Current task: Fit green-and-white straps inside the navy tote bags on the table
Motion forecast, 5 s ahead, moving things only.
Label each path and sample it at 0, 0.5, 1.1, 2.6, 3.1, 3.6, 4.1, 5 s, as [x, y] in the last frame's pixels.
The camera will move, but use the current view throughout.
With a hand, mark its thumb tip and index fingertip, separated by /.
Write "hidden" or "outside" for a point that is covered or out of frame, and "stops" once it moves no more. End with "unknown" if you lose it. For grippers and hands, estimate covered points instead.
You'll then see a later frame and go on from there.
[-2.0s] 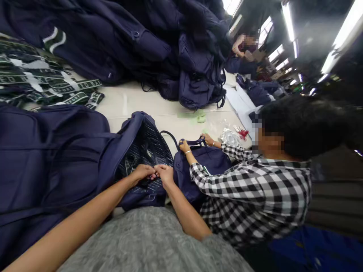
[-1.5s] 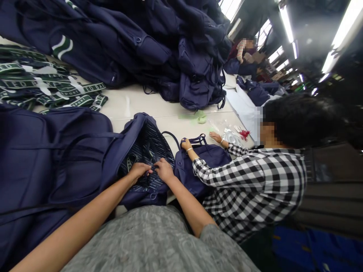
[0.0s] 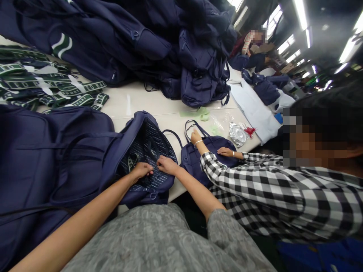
left hand: [156, 169]/[152, 171] [155, 171]/[153, 172] [155, 170]/[156, 172] [160, 168]/[159, 170] stops
right hand: [159, 168]/[157, 167] [158, 167]/[157, 166] [158, 167]/[158, 168] [161, 161]/[163, 161] stops

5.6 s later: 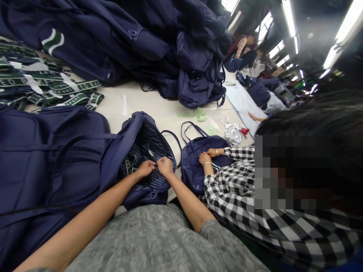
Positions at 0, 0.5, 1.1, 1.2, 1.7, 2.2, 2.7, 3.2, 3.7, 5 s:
left hand: [155, 168]/[155, 167] [150, 163]/[152, 159] [150, 165]/[162, 156] [150, 165]/[163, 154] [154, 155]/[152, 154] [161, 163]/[162, 162] [159, 161]/[158, 162] stops
right hand: [158, 162]/[159, 163] [153, 161]/[155, 159] [151, 165]/[151, 168] [152, 166]/[151, 168] [162, 160]/[162, 159] [160, 161]/[158, 161] [160, 161]/[158, 159] [156, 162]/[157, 164] stops

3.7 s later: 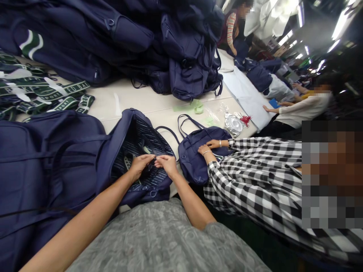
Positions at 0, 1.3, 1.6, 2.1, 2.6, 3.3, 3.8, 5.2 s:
left hand: [155, 157]/[155, 157] [156, 158]/[155, 159] [155, 160]/[155, 160] [154, 161]/[155, 162] [156, 159]/[156, 160] [156, 161]/[155, 162] [155, 164]/[153, 166] [152, 159]/[150, 159]
right hand: [156, 158]/[156, 159] [156, 160]/[155, 161] [156, 161]/[155, 163] [157, 163]/[154, 165] [156, 160]/[154, 161] [156, 162]/[154, 163] [155, 165]/[152, 166] [155, 161]/[155, 163]

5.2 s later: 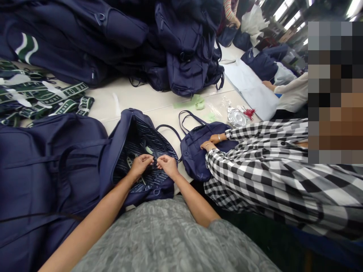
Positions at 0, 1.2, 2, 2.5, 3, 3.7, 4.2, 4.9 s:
left hand: [155, 158]/[153, 159] [156, 162]/[157, 164] [154, 158]/[154, 159] [155, 159]/[154, 158] [155, 159]/[154, 159] [154, 161]/[154, 161] [154, 159]/[154, 161] [156, 163]/[156, 165]

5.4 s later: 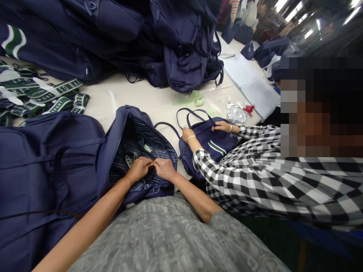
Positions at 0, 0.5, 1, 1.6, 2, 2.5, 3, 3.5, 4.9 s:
navy tote bag with striped lining: [139, 154] [140, 155] [139, 154] [138, 155] [139, 155] [141, 155] [136, 160] [137, 164] [140, 158]
folded green-and-white strap: [130, 161] [130, 161] [130, 161] [130, 161] [130, 161] [130, 161] [130, 175] [131, 175] hidden
left hand: [152, 164]/[153, 168] [153, 161]/[154, 163] [153, 161]/[153, 163] [153, 162]/[154, 164] [151, 160]/[153, 162] [143, 156]/[144, 155] [119, 164]/[123, 164] [120, 166]/[126, 164] [160, 164]/[153, 156]
right hand: [155, 165]/[154, 168] [155, 161]/[154, 163] [154, 162]/[154, 162] [155, 163]/[154, 164] [154, 160]/[155, 161] [160, 157]/[161, 154] [148, 168]/[146, 158] [147, 157]/[149, 158] [166, 156]/[167, 152]

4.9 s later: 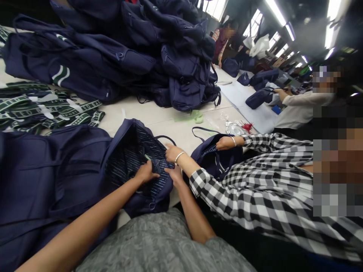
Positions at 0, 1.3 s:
navy tote bag with striped lining: [140, 168] [130, 175]
left hand: [158, 175]/[152, 167] [124, 143]/[127, 144]
right hand: [164, 167]/[165, 163] [152, 170]/[149, 169]

